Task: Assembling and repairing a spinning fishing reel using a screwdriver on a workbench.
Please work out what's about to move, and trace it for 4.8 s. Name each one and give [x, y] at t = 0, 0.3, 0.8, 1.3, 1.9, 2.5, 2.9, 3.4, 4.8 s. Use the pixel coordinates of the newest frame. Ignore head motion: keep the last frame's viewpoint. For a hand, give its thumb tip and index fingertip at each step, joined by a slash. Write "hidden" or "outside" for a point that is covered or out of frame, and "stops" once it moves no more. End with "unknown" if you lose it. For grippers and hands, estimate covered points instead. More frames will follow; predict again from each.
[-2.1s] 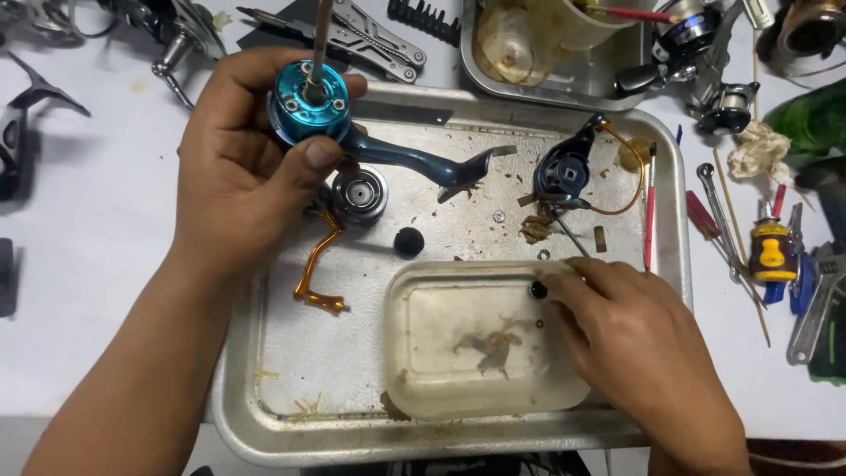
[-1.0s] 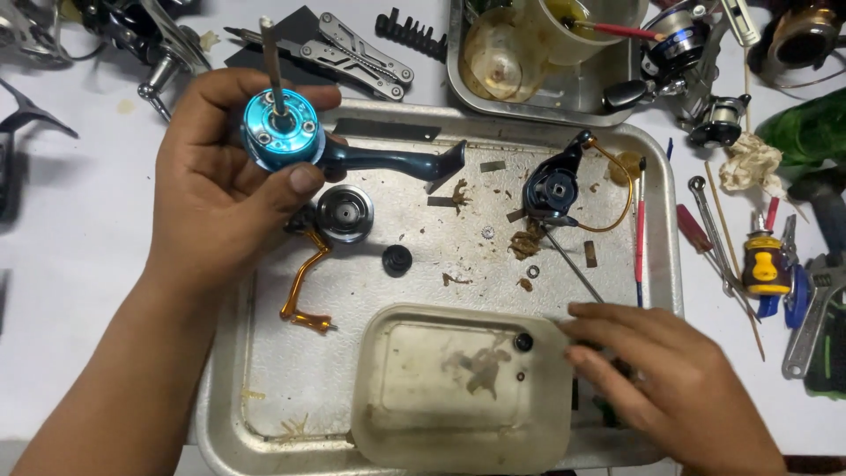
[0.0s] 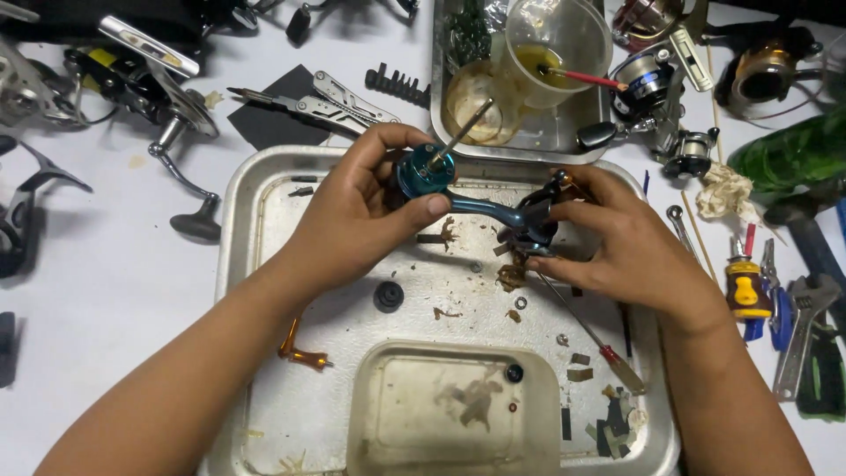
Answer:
teal fishing reel body with shaft: [426, 178] [439, 193] [484, 255] [489, 257] [490, 261] [500, 254] [497, 261] [497, 271] [466, 270]
dark blue reel rotor with gold bail: [539, 219] [600, 189] [668, 195] [629, 214] [613, 228] [569, 245] [557, 258] [553, 261] [511, 274]
left hand: [443, 205]/[431, 152] [459, 223]/[448, 171] [518, 291]/[506, 226] [521, 288]/[503, 228] [524, 292]/[510, 232] [515, 292]/[514, 227] [515, 308]/[524, 214] [521, 308]/[540, 218] [494, 319]/[519, 237]
right hand: [540, 266]/[544, 219] [616, 233]/[615, 185] [780, 177]/[643, 153] [735, 193]/[669, 217] [715, 210]/[642, 202] [644, 299]/[586, 232] [596, 332]/[576, 247] [560, 306]/[571, 247] [541, 327]/[544, 247]

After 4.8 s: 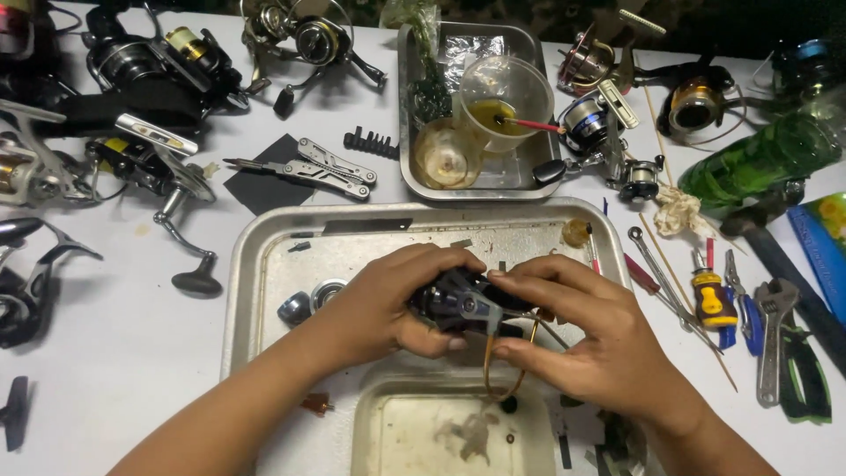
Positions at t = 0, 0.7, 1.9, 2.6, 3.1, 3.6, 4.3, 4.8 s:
teal fishing reel body with shaft: [434, 301] [444, 321] [505, 278] [459, 281] [459, 288] [467, 315] [473, 326] [473, 320]
dark blue reel rotor with gold bail: [471, 301] [480, 325] [507, 240] [459, 262] [460, 274] [469, 301] [474, 314] [474, 306]
left hand: [460, 344]/[478, 269] [477, 365]/[493, 287] [489, 276]/[494, 224] [443, 256]/[461, 228] [441, 275]/[462, 238] [458, 299]/[480, 273] [463, 312]/[484, 285] [464, 303]/[482, 278]
right hand: [500, 347]/[495, 275] [490, 356]/[489, 298] [591, 243]/[577, 240] [531, 298]/[527, 278] [519, 311]/[528, 281] [503, 363]/[486, 308] [507, 375]/[486, 314] [506, 366]/[491, 303]

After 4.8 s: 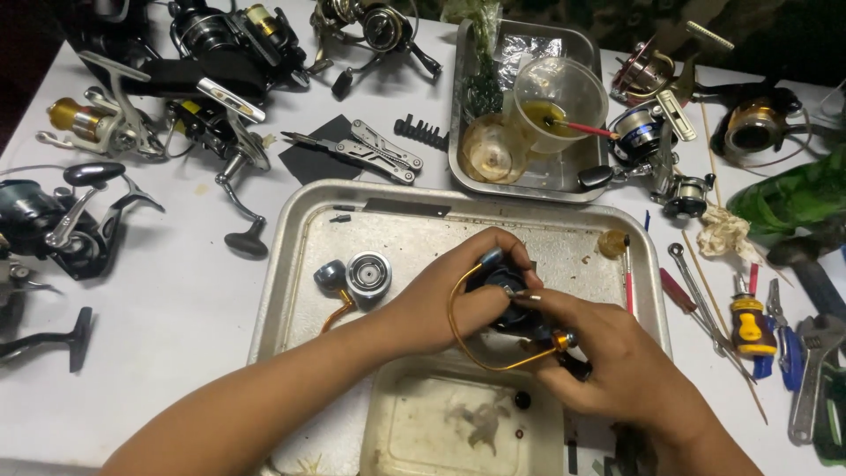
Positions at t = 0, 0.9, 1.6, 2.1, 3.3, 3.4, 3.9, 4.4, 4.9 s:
teal fishing reel body with shaft: [509, 309] [510, 271] [508, 275] [518, 275] [527, 260] [522, 266] [517, 266] [514, 262] [517, 250]
dark blue reel rotor with gold bail: [512, 296] [515, 256] [519, 259] [538, 241] [541, 228] [534, 234] [527, 233] [525, 228] [536, 219]
left hand: [504, 291]/[524, 269] [512, 301]/[524, 218] [513, 304]/[527, 230] [492, 249]/[513, 196] [507, 267]/[486, 213] [508, 265]/[493, 206] [510, 269]/[506, 224] [519, 272]/[510, 190] [510, 269]/[500, 236]
right hand: [534, 360]/[527, 296] [578, 296]/[576, 274] [584, 287]/[587, 274] [601, 272]/[610, 255] [599, 263]/[593, 245] [589, 270]/[579, 251] [582, 271]/[575, 250] [583, 268]/[577, 251] [587, 263]/[585, 252]

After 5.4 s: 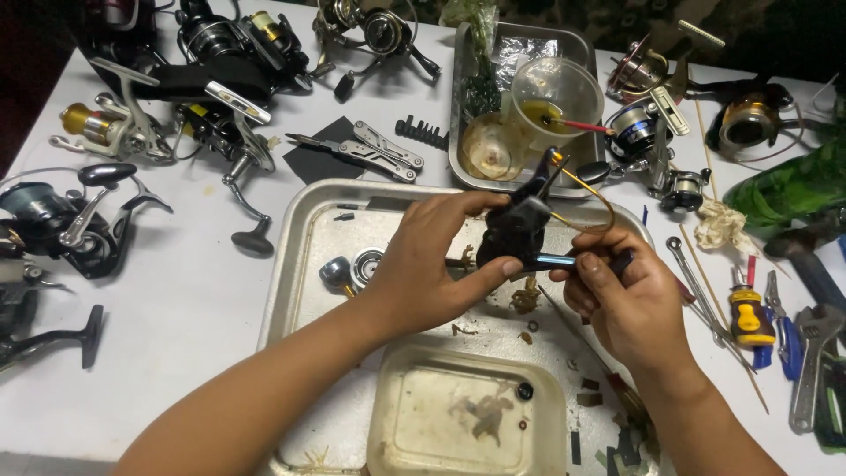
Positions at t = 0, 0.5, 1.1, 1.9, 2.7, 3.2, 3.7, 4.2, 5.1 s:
teal fishing reel body with shaft: [512, 251] [506, 258] [522, 243] [511, 260] [525, 245] [516, 251] [511, 263] [506, 277] [502, 285]
dark blue reel rotor with gold bail: [524, 218] [518, 227] [536, 214] [526, 224] [541, 214] [533, 217] [529, 231] [520, 243] [520, 251]
left hand: [515, 266]/[504, 205] [464, 200]/[476, 174] [461, 250]/[488, 238] [443, 189]/[455, 144] [497, 280]/[519, 257] [507, 262]/[504, 199] [517, 316]/[525, 211] [524, 308]/[528, 230] [513, 299]/[528, 243]

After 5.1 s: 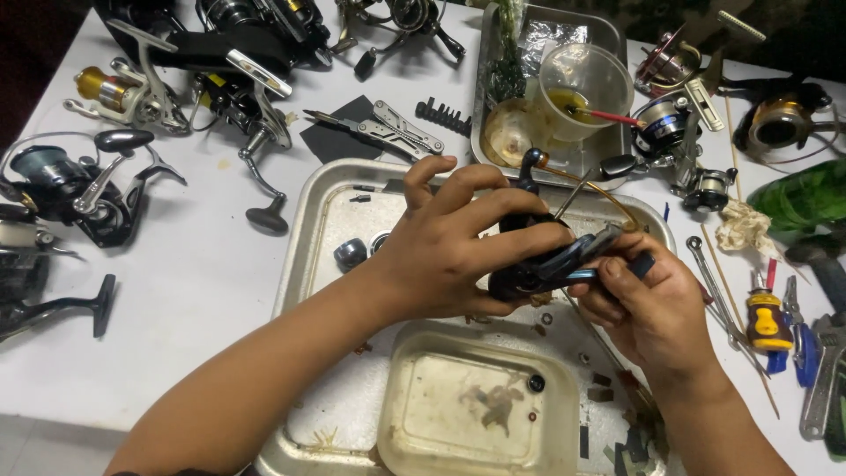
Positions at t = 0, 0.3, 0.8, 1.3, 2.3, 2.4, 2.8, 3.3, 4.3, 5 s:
teal fishing reel body with shaft: [521, 275] [521, 276] [531, 239] [497, 235] [460, 237] [453, 233] [442, 233] [549, 359] [553, 302] [513, 256]
dark blue reel rotor with gold bail: [542, 242] [544, 240] [552, 201] [501, 211] [462, 218] [454, 216] [443, 220] [577, 373] [581, 310] [535, 259]
small metal rotor nut: [583, 358] [583, 358] [583, 358] [583, 358] [586, 353] [586, 352] [628, 321] [648, 292] [721, 280] [656, 280]
left hand: [533, 289]/[556, 233] [541, 297]/[554, 229] [535, 268]/[510, 150] [521, 266]/[522, 161] [483, 284]/[477, 157] [476, 281]/[466, 155] [460, 286]/[456, 161] [558, 457]/[647, 273] [587, 388]/[629, 261] [534, 316]/[575, 208]
right hand: [612, 267]/[610, 254] [609, 268]/[601, 249] [617, 248]/[608, 224] [572, 297]/[576, 212] [588, 364]/[582, 353] [589, 360]/[580, 351] [631, 340]/[632, 322] [647, 306]/[636, 285] [696, 298]/[716, 272] [634, 294]/[648, 280]

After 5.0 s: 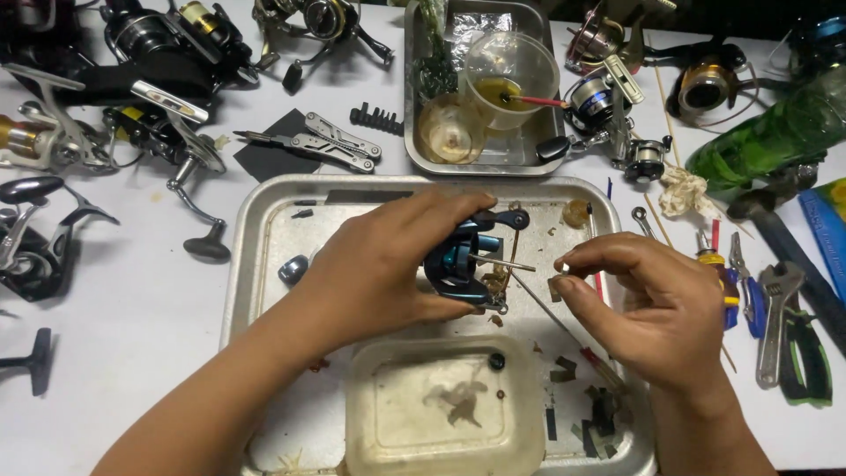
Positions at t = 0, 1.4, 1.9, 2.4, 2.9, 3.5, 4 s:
teal fishing reel body with shaft: [439, 259] [464, 287] [466, 290] stops
dark blue reel rotor with gold bail: [460, 259] [484, 285] stops
small metal rotor nut: [563, 268] [499, 287] stops
left hand: [470, 315]/[488, 205] [500, 337]/[504, 234] stops
right hand: [558, 282]/[570, 266] [496, 298]/[505, 282] [497, 298]/[507, 284] [507, 292]/[515, 281] [507, 293]/[514, 277] [499, 293]/[507, 282] [498, 293]/[507, 285]

